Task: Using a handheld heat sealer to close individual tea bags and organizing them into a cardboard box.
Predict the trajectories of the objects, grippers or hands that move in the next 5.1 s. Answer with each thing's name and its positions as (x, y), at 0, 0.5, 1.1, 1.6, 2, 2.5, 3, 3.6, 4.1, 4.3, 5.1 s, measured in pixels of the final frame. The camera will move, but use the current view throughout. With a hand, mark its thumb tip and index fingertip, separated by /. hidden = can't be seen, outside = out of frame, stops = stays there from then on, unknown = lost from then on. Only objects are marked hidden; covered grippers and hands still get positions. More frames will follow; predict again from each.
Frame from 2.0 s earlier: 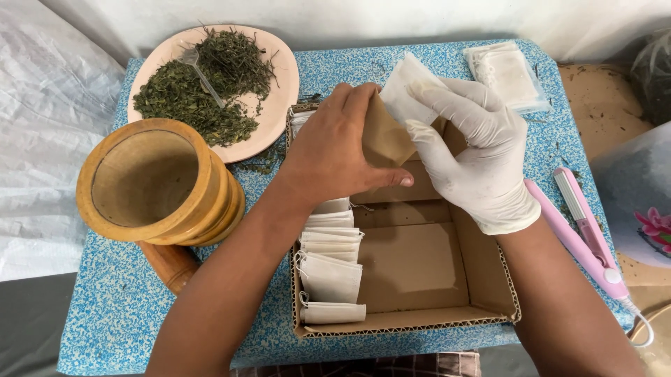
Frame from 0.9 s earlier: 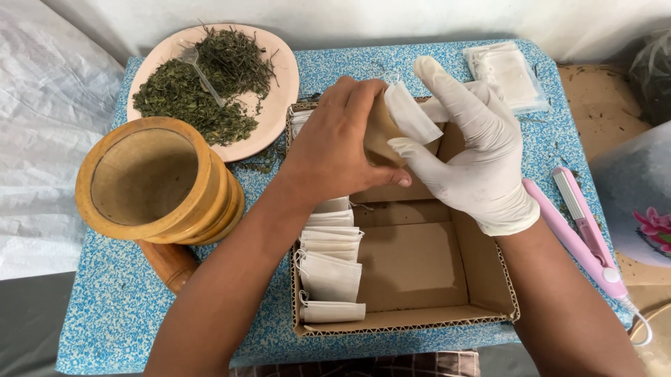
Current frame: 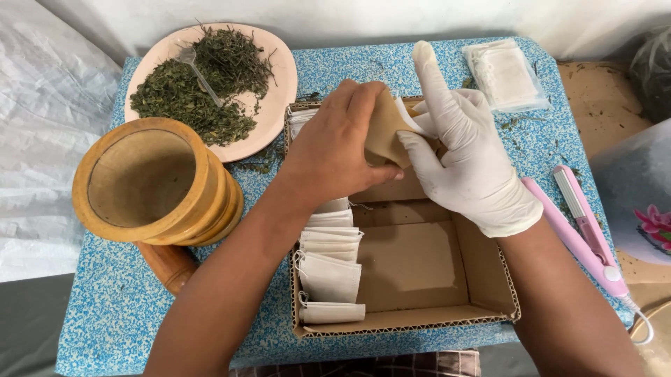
brown paper pouch: (389, 134) (393, 133) (395, 142) (388, 148) (388, 147) (394, 142) (391, 140) (392, 138) (388, 138) (387, 139) (391, 135)
left hand: (400, 177)/(384, 98) (404, 179)/(383, 111) (379, 139)/(376, 121) (389, 125)/(384, 102) (383, 122)/(375, 96) (383, 125)/(377, 103) (377, 118)/(367, 105) (374, 120)/(370, 99) (376, 119)/(372, 98) (371, 119)/(370, 97) (369, 123)/(378, 115)
right hand: (415, 129)/(425, 53) (408, 141)/(421, 56) (405, 138)/(425, 58) (399, 137)/(403, 73) (399, 134)/(410, 69) (423, 124)/(432, 53) (424, 106)/(422, 72) (437, 98)/(453, 48) (416, 128)/(405, 78) (415, 120)/(400, 84) (423, 137)/(410, 79)

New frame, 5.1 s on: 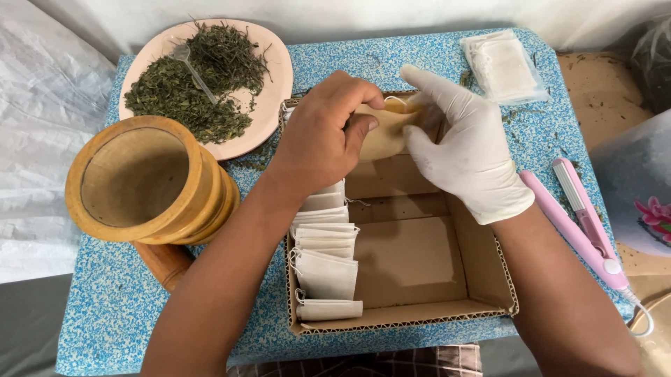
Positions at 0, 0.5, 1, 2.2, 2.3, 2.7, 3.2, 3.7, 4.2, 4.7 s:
brown paper pouch: (387, 130) (389, 127) (383, 127) (385, 143) (384, 140) (385, 138) (386, 136) (386, 137) (384, 130) (387, 124)
left hand: (365, 118)/(373, 110) (380, 130)/(380, 108) (385, 130)/(367, 98) (389, 147)/(369, 134) (388, 141)/(373, 122) (388, 148)/(363, 138) (389, 138)/(364, 131) (388, 139)/(362, 127) (379, 133)/(366, 99) (362, 114)/(358, 98)
right hand: (419, 131)/(405, 72) (410, 110)/(407, 72) (411, 111)/(405, 72) (407, 126)/(392, 82) (404, 120)/(395, 81) (406, 129)/(389, 85) (403, 126)/(393, 84) (411, 121)/(390, 90) (418, 110)/(396, 89) (429, 108)/(410, 74)

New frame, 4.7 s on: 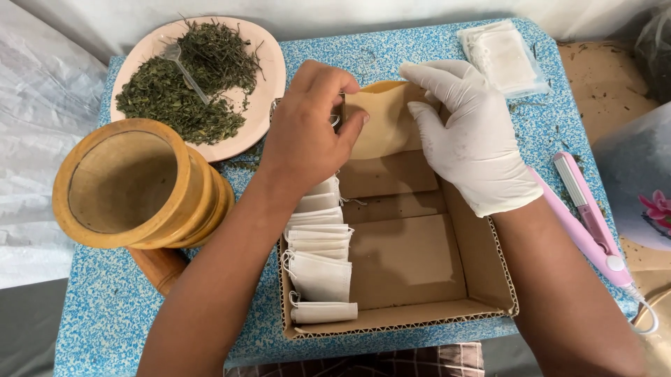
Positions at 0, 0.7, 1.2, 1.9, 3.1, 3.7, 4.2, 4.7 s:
brown paper pouch: (382, 121) (395, 113) (395, 113) (395, 113) (386, 124) (378, 125) (380, 127) (373, 128)
pink handheld heat sealer: (583, 220) (583, 220) (583, 220) (581, 208) (428, 87) (405, 92) (407, 99) (401, 100)
left hand: (356, 112)/(350, 95) (430, 148)/(413, 50) (590, 214)/(572, 89) outside/(630, 202) (370, 106)/(359, 70) (353, 108)/(349, 98) (359, 115)/(353, 106) (360, 112)/(352, 114)
right hand: (424, 105)/(404, 70) (416, 145)/(401, 74) (560, 180)/(550, 111) (565, 233)/(582, 215) (404, 120)/(430, 55) (405, 116)/(399, 63) (401, 120)/(397, 73) (403, 121)/(400, 78)

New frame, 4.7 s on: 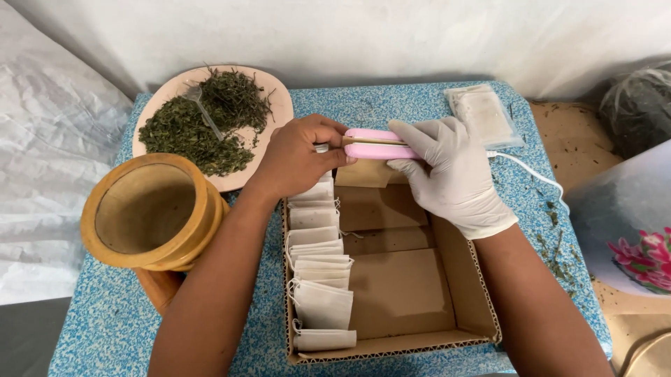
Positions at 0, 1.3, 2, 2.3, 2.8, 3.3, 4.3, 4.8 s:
brown paper pouch: (366, 168) (364, 174) (369, 176) (371, 177) (370, 191) (375, 176) (377, 182) (382, 180)
pink handheld heat sealer: (390, 146) (387, 153) (385, 155) (386, 154) (387, 158) (381, 161) (379, 166) (388, 162)
left hand: (355, 154)/(348, 155) (360, 161)/(349, 159) (373, 167)/(362, 145) (379, 164)/(363, 151) (383, 194)/(380, 138) (376, 175)/(358, 159) (378, 178)/(364, 164) (381, 176)/(381, 148)
right hand: (392, 163)/(390, 128) (385, 164)/(393, 140) (388, 167)/(390, 142) (389, 160)/(392, 125) (394, 157)/(402, 154) (392, 157)/(412, 177) (379, 159)/(413, 183) (394, 155)/(423, 174)

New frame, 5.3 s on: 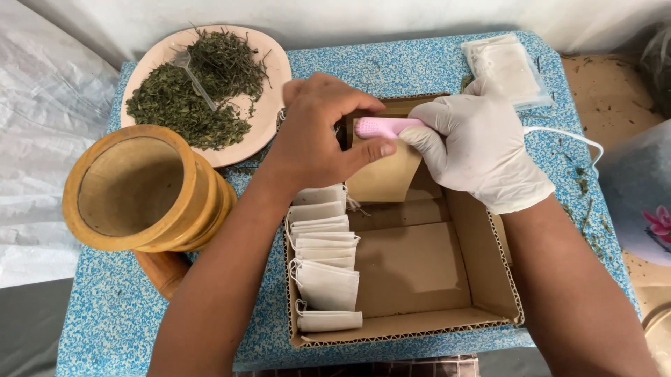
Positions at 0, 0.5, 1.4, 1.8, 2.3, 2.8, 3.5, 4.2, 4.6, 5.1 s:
left hand: (397, 150)/(383, 115) (389, 134)/(365, 142) (388, 132)/(367, 137) (387, 133)/(371, 135) (383, 131)/(361, 141) (382, 133)/(367, 131) (377, 131)/(363, 129) (376, 131)/(361, 129) (377, 131)/(364, 123) (378, 132)/(365, 125)
right hand: (402, 123)/(432, 144) (399, 124)/(421, 136) (390, 139)/(394, 100) (402, 126)/(406, 117) (397, 126)/(394, 99) (395, 126)/(404, 114) (394, 127)/(412, 107) stops

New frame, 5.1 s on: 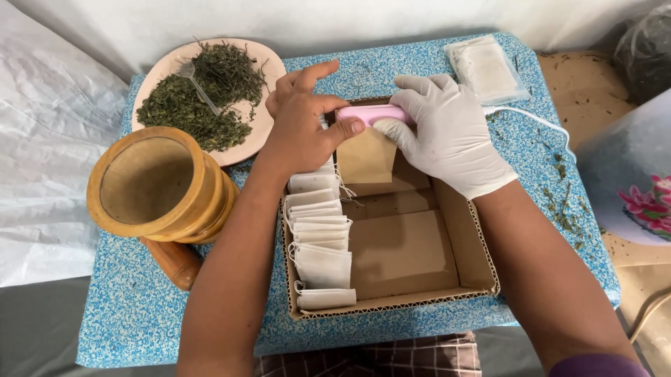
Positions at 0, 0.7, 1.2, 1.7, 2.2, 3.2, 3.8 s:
brown paper pouch: (366, 152) (366, 152) (368, 147) (374, 136) (373, 115) stops
pink handheld heat sealer: (381, 114) (380, 115) (383, 118) (392, 109) (432, 70) (570, 187) (552, 174)
left hand: (366, 125)/(355, 121) (365, 126)/(358, 121) (366, 130)/(361, 117) (366, 126)/(362, 97) (357, 106)/(343, 45) (542, 161)/(544, 162) (524, 169)/(534, 149)
right hand: (379, 122)/(396, 104) (384, 118)/(392, 113) (380, 122)/(403, 116) (391, 116)/(407, 107) (405, 95)/(434, 47) (548, 191)/(592, 203) (552, 179)/(591, 177)

